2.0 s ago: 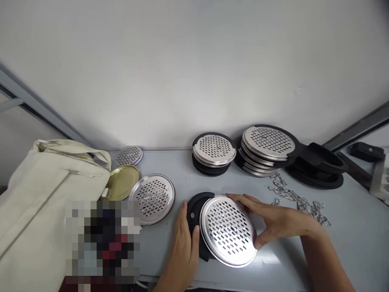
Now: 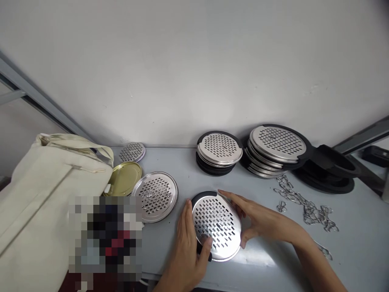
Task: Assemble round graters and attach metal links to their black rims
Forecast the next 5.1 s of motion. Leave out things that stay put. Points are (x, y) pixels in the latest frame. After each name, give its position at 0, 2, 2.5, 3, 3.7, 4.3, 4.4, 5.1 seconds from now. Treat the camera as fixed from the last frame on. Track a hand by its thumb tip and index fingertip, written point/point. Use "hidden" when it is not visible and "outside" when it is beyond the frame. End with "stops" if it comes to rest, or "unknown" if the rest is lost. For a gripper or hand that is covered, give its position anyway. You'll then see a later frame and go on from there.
perforated steel grater disc: (217, 227) (214, 219) (214, 219) (219, 227) hidden hidden hidden hidden
round black plastic grater base: (215, 225) (209, 216) (209, 216) (215, 225) (214, 232) (212, 219) (211, 218) (203, 210)
small metal link clip: (281, 207) hidden (254, 203) (246, 207) (249, 217) (232, 194) (233, 192) (238, 187)
left hand: (205, 236)/(190, 205) (206, 244)/(212, 226) (200, 243)/(208, 217) (200, 250)/(208, 221) (191, 206)/(197, 200) (208, 200)/(207, 195) (226, 208)/(221, 202) (228, 200)/(226, 199)

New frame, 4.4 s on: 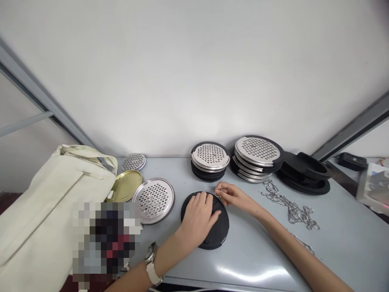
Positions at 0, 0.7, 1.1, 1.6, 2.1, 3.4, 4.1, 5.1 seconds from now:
round black plastic grater base: (205, 220) (198, 212) stops
small metal link clip: (221, 192) (224, 188) (223, 188) (221, 187) (216, 188) (217, 200) stops
left hand: (216, 208)/(213, 204) (218, 201)/(216, 200) (220, 194)/(221, 191) (215, 190)/(217, 193) (213, 188)/(213, 192) (214, 205)/(209, 203) (215, 203)/(216, 196) (216, 203)/(215, 200)
right hand: (217, 191)/(218, 196) (224, 182)/(224, 187) (226, 179)/(227, 184) (224, 180)/(225, 184) (221, 188)/(221, 196) (220, 200)/(226, 213) (220, 199)/(227, 210) (221, 201)/(229, 208)

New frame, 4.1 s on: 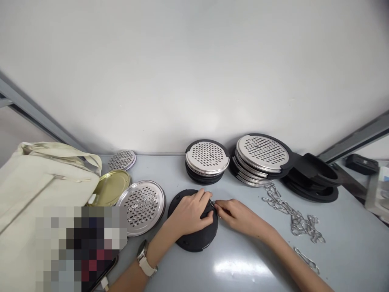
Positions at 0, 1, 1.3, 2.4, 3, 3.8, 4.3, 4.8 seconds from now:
left hand: (210, 211)/(212, 203) (211, 212)/(210, 208) (211, 211)/(209, 208) (212, 212)/(213, 205) (212, 211)/(222, 201) (212, 211)/(223, 201) (212, 211)/(222, 202) (213, 211)/(221, 199)

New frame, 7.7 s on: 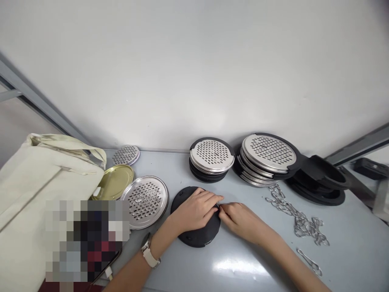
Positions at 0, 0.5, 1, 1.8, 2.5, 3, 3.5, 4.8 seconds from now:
right hand: (221, 209)/(230, 222) (221, 209)/(230, 222) (221, 210)/(231, 221) (219, 206)/(228, 219) (220, 204)/(229, 219) (220, 204)/(221, 213) (219, 205)/(225, 215) (220, 206)/(222, 216)

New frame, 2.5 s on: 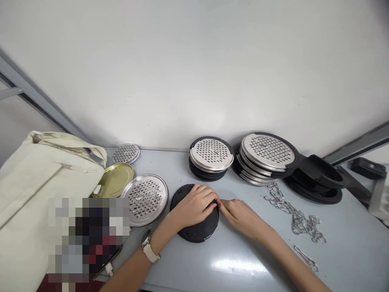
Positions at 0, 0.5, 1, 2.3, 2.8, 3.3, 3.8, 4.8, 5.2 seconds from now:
left hand: (215, 204)/(220, 202) (215, 204)/(222, 197) (214, 204)/(222, 198) (211, 205)/(221, 193) (212, 205)/(220, 187) (212, 206)/(221, 188) (213, 206)/(222, 188) (213, 203)/(222, 190) (213, 202)/(223, 191)
right hand: (219, 202)/(228, 216) (219, 202)/(220, 210) (218, 203)/(224, 213) (219, 203)/(221, 213) (219, 204)/(221, 213) (219, 204)/(219, 212) (219, 205)/(225, 214) stops

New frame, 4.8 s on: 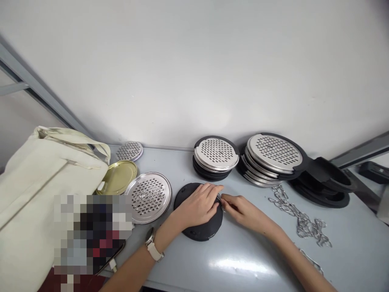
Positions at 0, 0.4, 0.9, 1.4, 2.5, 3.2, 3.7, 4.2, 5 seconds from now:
small metal link clip: (219, 197) (220, 198) (218, 199) (221, 200) (220, 209) (221, 211) (221, 211) (221, 210) (221, 205)
left hand: (217, 203)/(227, 190) (217, 202)/(228, 192) (215, 206)/(225, 190) (216, 206)/(229, 195) (216, 214)/(225, 209) (217, 214)/(226, 207) (217, 214)/(225, 207) (216, 214)/(225, 205) (216, 211)/(227, 203)
right hand: (222, 202)/(227, 212) (223, 202)/(227, 212) (222, 203)/(225, 213) (223, 204)/(226, 212) (221, 217)/(225, 227) (222, 221)/(227, 229) (223, 222)/(229, 228) (224, 221)/(229, 228) (224, 215)/(229, 224)

